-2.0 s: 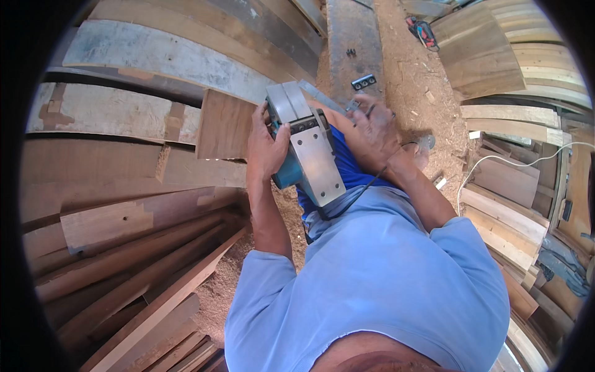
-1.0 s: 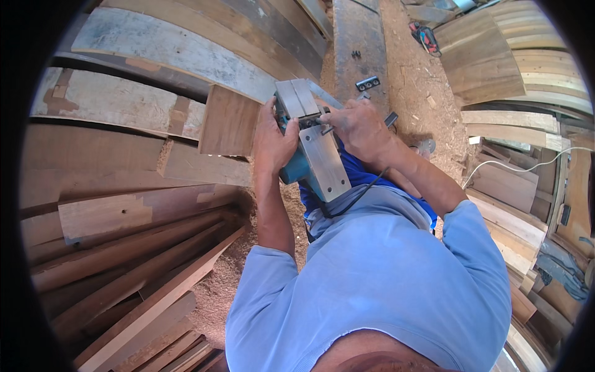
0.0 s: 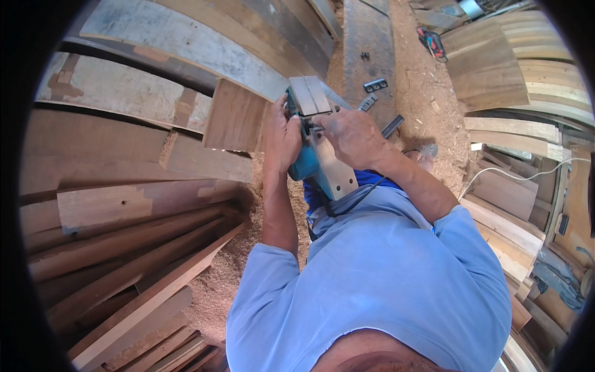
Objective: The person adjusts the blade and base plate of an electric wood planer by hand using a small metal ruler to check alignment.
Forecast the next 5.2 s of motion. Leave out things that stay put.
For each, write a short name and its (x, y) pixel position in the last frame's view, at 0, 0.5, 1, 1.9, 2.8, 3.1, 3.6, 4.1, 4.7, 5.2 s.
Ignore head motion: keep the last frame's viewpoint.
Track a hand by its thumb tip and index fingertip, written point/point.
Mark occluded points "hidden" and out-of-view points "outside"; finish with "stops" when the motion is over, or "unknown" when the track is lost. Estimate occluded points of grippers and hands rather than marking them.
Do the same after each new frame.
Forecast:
metal T-handle socket wrench: (319, 128) (324, 120) (326, 123) (323, 124) (328, 128) (323, 119) (346, 97) (383, 55) (379, 60) (379, 60)
metal try square with black handle: (342, 102) (342, 102) (342, 102) (342, 102) (342, 102) (342, 102) (342, 102) (342, 102) (342, 102) (410, 140)
left hand: (294, 118)/(285, 96) (289, 128)/(296, 117) (289, 128)/(298, 119) (289, 128)/(298, 119) (301, 117)/(286, 104) (300, 119)/(286, 105) (298, 123)/(283, 108) (298, 123)/(286, 109) (290, 120)/(282, 108) (285, 114)/(280, 103)
right hand: (326, 131)/(315, 121) (329, 124)/(320, 110) (336, 134)/(324, 115) (334, 132)/(321, 112) (331, 130)/(320, 120) (318, 126)/(316, 120) (343, 101)/(335, 95) (375, 72)/(374, 67) (382, 116)/(386, 118) (386, 124)/(387, 121)

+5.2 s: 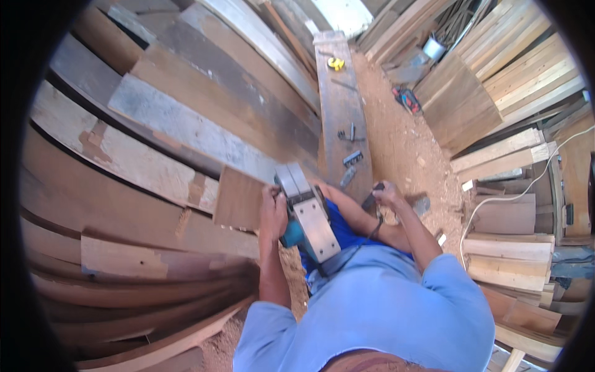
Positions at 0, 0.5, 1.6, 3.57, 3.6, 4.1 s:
metal try square with black handle: (366, 201) (312, 193) (299, 220) stops
left hand: (281, 193)/(277, 185) (277, 204)/(283, 192) (281, 204)/(288, 195) stops
right hand: (373, 190)/(374, 187) (376, 198)/(374, 190) (349, 253)/(348, 243) stops

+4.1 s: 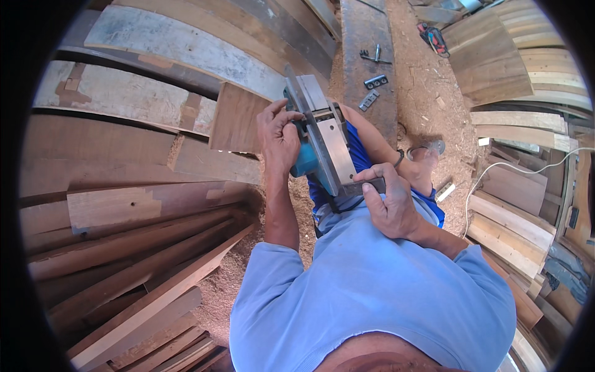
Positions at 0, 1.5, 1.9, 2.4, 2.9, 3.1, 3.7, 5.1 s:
metal try square with black handle: (317, 142) (347, 134) (344, 135) (345, 135) (351, 130) (349, 132) (348, 133) (335, 134)
right hand: (366, 187)/(367, 177) (387, 169)/(385, 162) (385, 172)/(383, 165) (385, 173)/(382, 166) (390, 169)/(388, 162) (386, 171)/(384, 164) (385, 173)/(383, 166) (380, 175)/(379, 166)

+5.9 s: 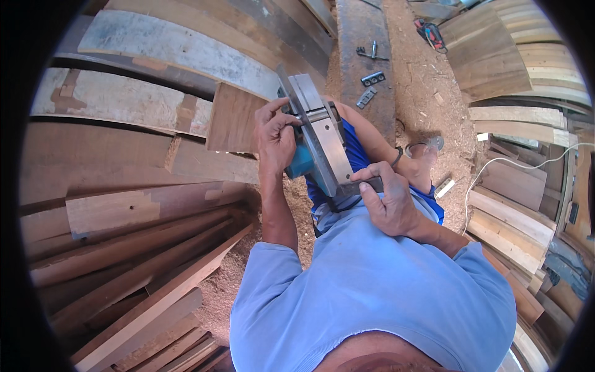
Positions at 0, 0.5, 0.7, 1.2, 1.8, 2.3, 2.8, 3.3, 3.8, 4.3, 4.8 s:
metal T-handle socket wrench: (374, 54) (374, 54) (374, 54) (374, 54) (374, 54) (375, 51) (385, 53) (357, 83) (338, 85) (309, 89) (363, 94)
metal try square with black handle: (313, 141) (319, 138) (344, 98) (353, 93) (338, 86) stops
left hand: (285, 127)/(298, 120) (282, 125)/(294, 115) (283, 127)/(292, 115) (292, 116)/(280, 107) (281, 115)/(281, 108) (293, 124)/(283, 109) (283, 119)/(282, 107) (283, 115)/(282, 105) (282, 113)/(280, 103) (279, 118)/(278, 104) (280, 124)/(287, 109)
right hand: (364, 185)/(365, 174) (374, 169)/(372, 161) (389, 128)/(387, 122) (392, 114)/(395, 109) (383, 81)/(384, 68) (378, 63)/(373, 59) (385, 58)/(382, 56) (360, 77)/(353, 83) outside (316, 100)/(331, 97) (371, 101)/(367, 97)

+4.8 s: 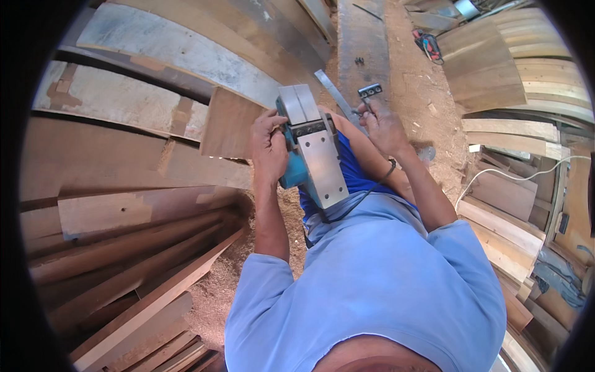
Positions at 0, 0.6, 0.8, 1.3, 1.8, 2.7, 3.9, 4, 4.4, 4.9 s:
metal T-handle socket wrench: (362, 110) (325, 129) (319, 129) (311, 130) (306, 144) (313, 129) (311, 133) (311, 132) (309, 129) (340, 120)
left hand: (276, 133)/(283, 118) (281, 136)/(290, 126) (285, 134)/(287, 121) (291, 126)/(282, 114) (281, 132)/(283, 117) (281, 137)/(290, 127) (294, 128)/(280, 110) stops
right hand: (367, 114)/(363, 109) (335, 127)/(327, 117) (326, 129)/(318, 109) (318, 132)/(314, 126) (318, 143)/(307, 135) (328, 138)/(314, 119) (328, 137)/(314, 126) (325, 136)/(312, 126) (310, 136)/(310, 131) (354, 115)/(350, 108)

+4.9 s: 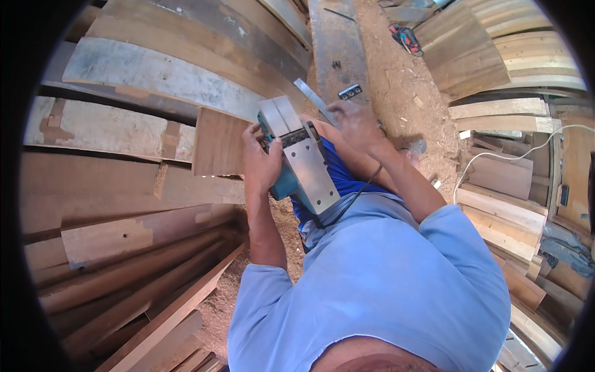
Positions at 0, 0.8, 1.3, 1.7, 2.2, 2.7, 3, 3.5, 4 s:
metal T-handle socket wrench: (322, 126) (362, 111) stops
metal try square with black handle: (323, 108) (323, 108) (336, 118) (317, 159) (295, 179) stops
left hand: (277, 141)/(259, 126) (270, 139)/(255, 123) (261, 144)/(262, 128) (265, 146)/(273, 135) stops
right hand: (336, 118)/(332, 112) (370, 124)/(377, 113) (369, 127)/(368, 122) (371, 179)/(368, 169) (351, 204)/(348, 195) stops

